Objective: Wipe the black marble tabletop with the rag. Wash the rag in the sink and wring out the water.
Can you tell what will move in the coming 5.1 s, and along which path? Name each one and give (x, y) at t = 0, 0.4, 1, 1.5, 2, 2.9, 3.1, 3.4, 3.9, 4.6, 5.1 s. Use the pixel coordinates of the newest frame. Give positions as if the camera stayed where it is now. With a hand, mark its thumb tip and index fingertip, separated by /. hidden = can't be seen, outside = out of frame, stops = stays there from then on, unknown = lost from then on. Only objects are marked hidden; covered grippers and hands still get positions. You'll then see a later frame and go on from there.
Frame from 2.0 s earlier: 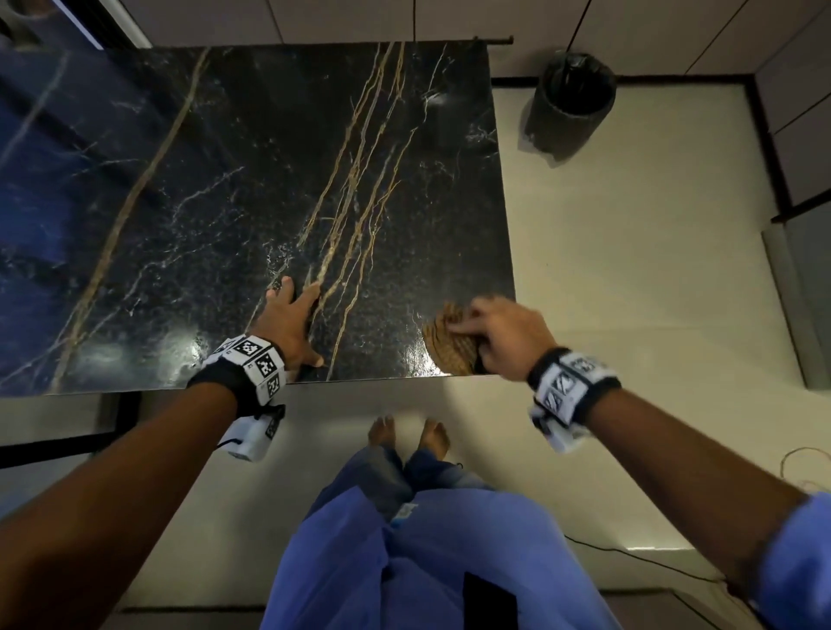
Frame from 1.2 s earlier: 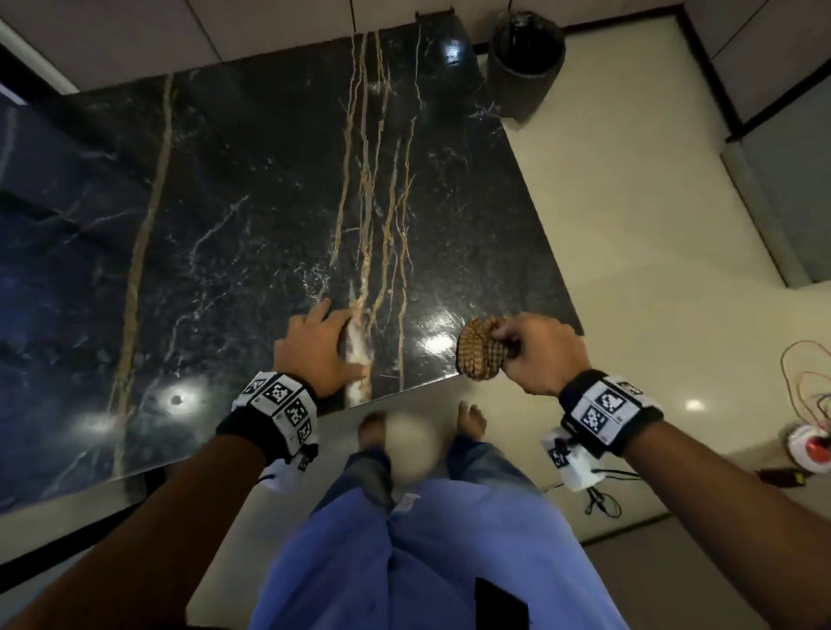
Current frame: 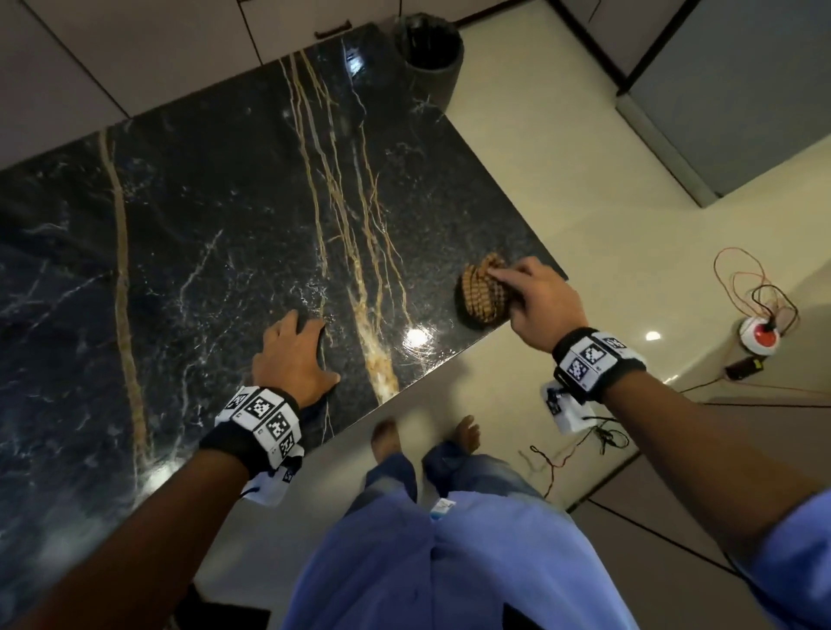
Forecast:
brown checkered rag: (484, 292) (475, 317) (658, 332) outside outside outside outside hidden hidden outside outside
left hand: (338, 376)/(319, 322) (391, 372)/(374, 331) (622, 340)/(629, 315) outside outside unknown
right hand: (515, 306)/(491, 272) (497, 343)/(483, 309) (662, 360)/(667, 326) outside outside unknown

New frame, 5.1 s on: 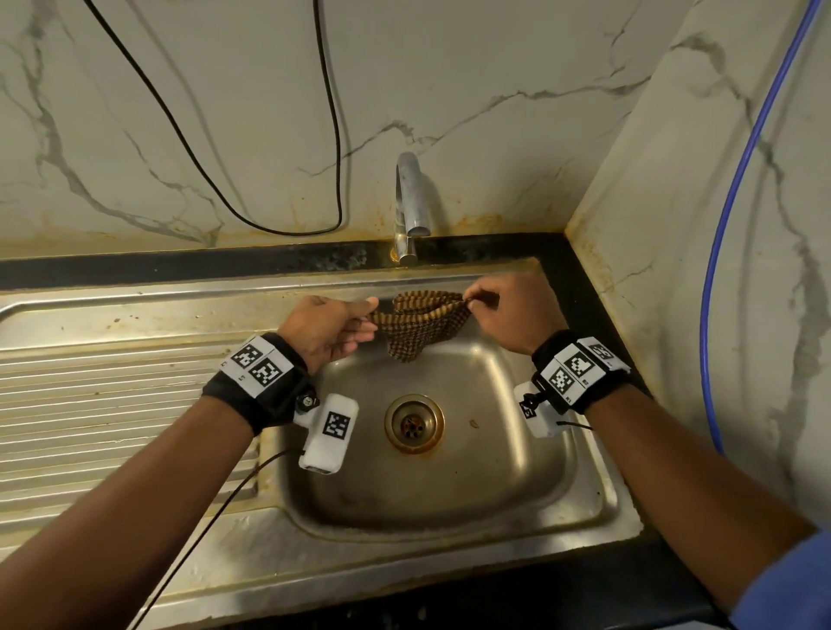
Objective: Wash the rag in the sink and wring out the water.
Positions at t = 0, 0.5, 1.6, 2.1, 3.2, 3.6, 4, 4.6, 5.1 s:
brown checkered rag: (419, 322) (391, 341) (420, 338) (391, 330) (424, 322) (424, 322) (430, 322) (439, 319) (420, 319)
left hand: (375, 304)/(373, 320) (352, 314)/(345, 321) (401, 332)/(402, 322) (366, 307)/(371, 306) (425, 286)/(414, 297) (434, 281)/(426, 287) (400, 319)/(397, 313) (403, 288)/(409, 293) (419, 289)/(430, 293)
right hand: (469, 302)/(462, 297) (425, 289)/(420, 290) (460, 271)/(453, 285) (437, 303)/(441, 307) (421, 254)/(421, 255) (435, 308)/(424, 291) (426, 287)/(413, 277) (461, 302)/(468, 297) (426, 306)/(422, 288)

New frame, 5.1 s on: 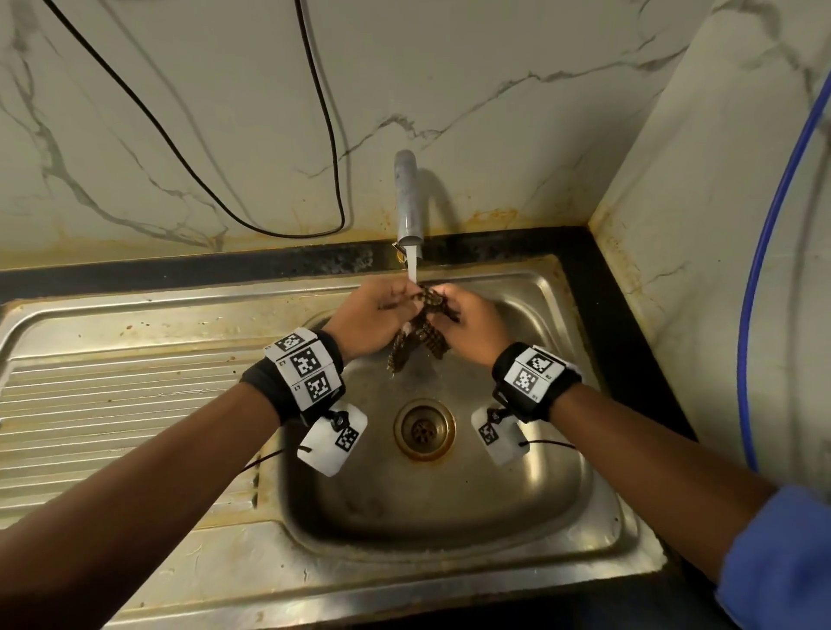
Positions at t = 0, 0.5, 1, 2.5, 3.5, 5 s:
brown checkered rag: (419, 330) (426, 313) (427, 330) (410, 333) (421, 327) (419, 321)
left hand: (416, 300)/(429, 303) (422, 324)/(421, 299) (416, 332)/(419, 323) (406, 290)/(434, 303) (416, 293)/(437, 302) (411, 283)/(449, 301)
right hand: (427, 315)/(424, 294) (432, 300)/(415, 281) (469, 306)/(452, 280) (416, 297)/(405, 292) (419, 292)/(430, 261) (419, 297)/(420, 273)

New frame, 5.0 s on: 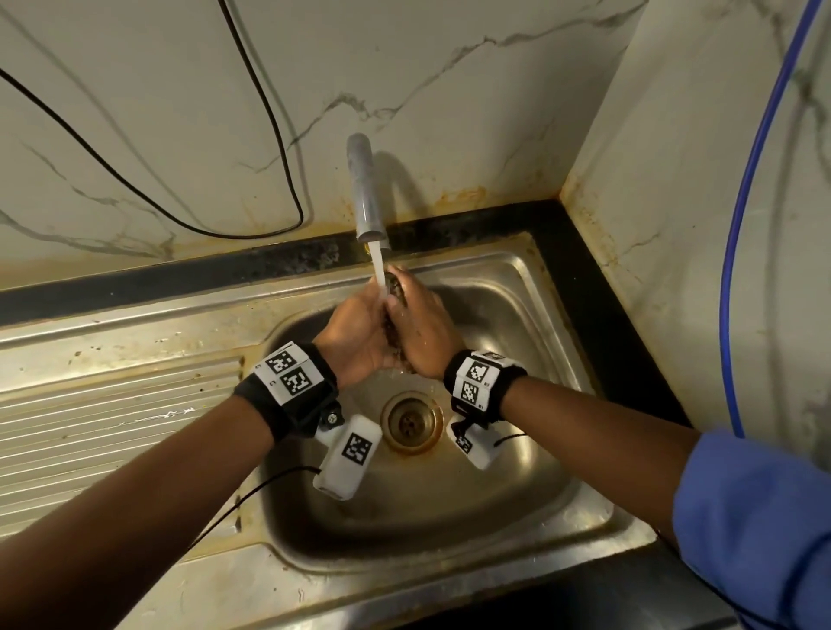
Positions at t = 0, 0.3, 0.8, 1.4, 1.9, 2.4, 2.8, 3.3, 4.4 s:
brown checkered rag: (393, 318) (399, 330) (370, 340) (403, 320) (413, 314) (390, 332) (392, 336) (383, 320) (373, 312)
left hand: (380, 280)/(423, 294) (387, 293)/(410, 301) (365, 270)/(400, 293) (393, 286)/(423, 289) (385, 297)/(400, 304) (383, 305)/(400, 300) (391, 294)/(415, 301) (379, 282)/(408, 285) (367, 279)/(397, 289)
right hand: (390, 293)/(389, 266) (415, 282)/(427, 255) (370, 322)/(369, 287) (404, 284)/(404, 266) (428, 281)/(406, 294) (403, 310)/(397, 284) (396, 296)/(395, 282) (390, 279)/(396, 267) (372, 315)/(392, 273)

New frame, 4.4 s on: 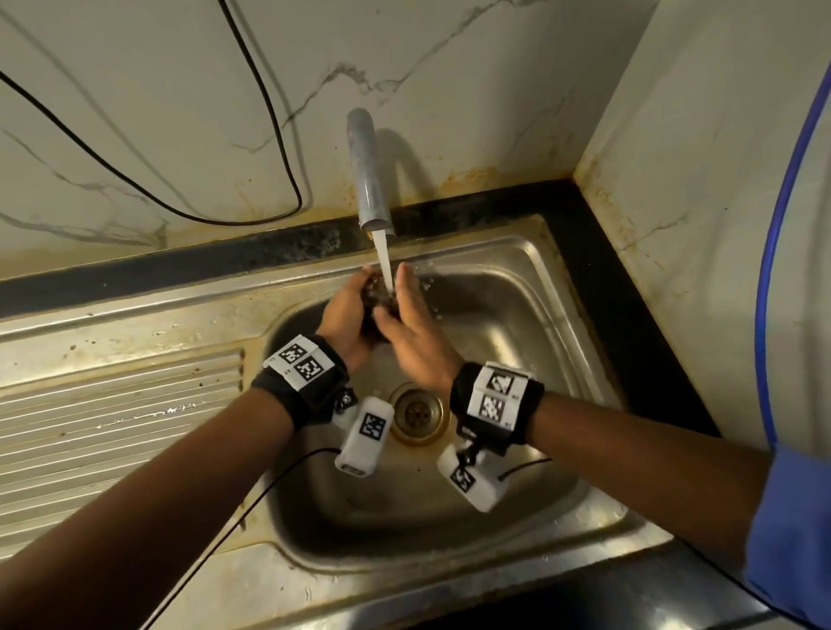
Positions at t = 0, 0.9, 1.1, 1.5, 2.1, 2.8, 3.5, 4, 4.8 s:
brown checkered rag: (378, 304) (368, 304) (404, 305) (402, 330) (400, 306) (400, 328) (396, 322) (407, 313) (399, 330)
left hand: (370, 269)/(402, 279) (372, 259)/(407, 278) (389, 271)/(423, 272) (357, 269)/(407, 264) (368, 279)/(418, 296) (389, 280)/(416, 293) (388, 284)/(418, 290) (399, 268)/(424, 274) (373, 266)/(414, 287)
right hand: (376, 307)/(397, 262) (361, 286)/(354, 272) (407, 252)/(407, 246) (385, 265)/(366, 267) (405, 244)/(378, 263) (400, 290)/(391, 284) (397, 256)/(398, 259) (408, 249)/(413, 245) (386, 301)/(393, 269)

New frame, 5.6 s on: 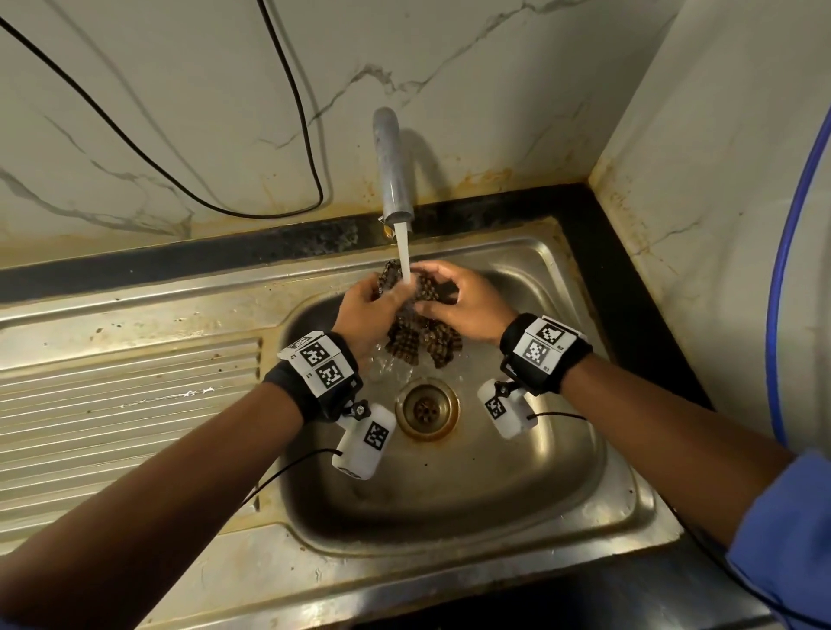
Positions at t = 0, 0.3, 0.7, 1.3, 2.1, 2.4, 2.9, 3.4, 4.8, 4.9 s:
brown checkered rag: (417, 320) (419, 311) (420, 312) (418, 312) (398, 331) (403, 316) (394, 327) (406, 317) (406, 328) (404, 329)
left hand: (412, 279)/(409, 279) (414, 280)/(414, 282) (409, 307)/(412, 293) (427, 260)/(434, 281) (396, 266)/(429, 277) (400, 261)/(427, 272) (384, 261)/(426, 288) (430, 291)/(415, 275) (404, 341)/(381, 292) (397, 353)/(379, 291)
right hand: (417, 307)/(413, 269) (439, 286)/(429, 264) (434, 300)/(418, 285) (414, 265)/(413, 264) (400, 271)/(399, 265) (409, 275)/(405, 262) (396, 301)/(388, 277) (422, 253)/(413, 251) (414, 341)/(411, 308) (416, 343)/(410, 308)

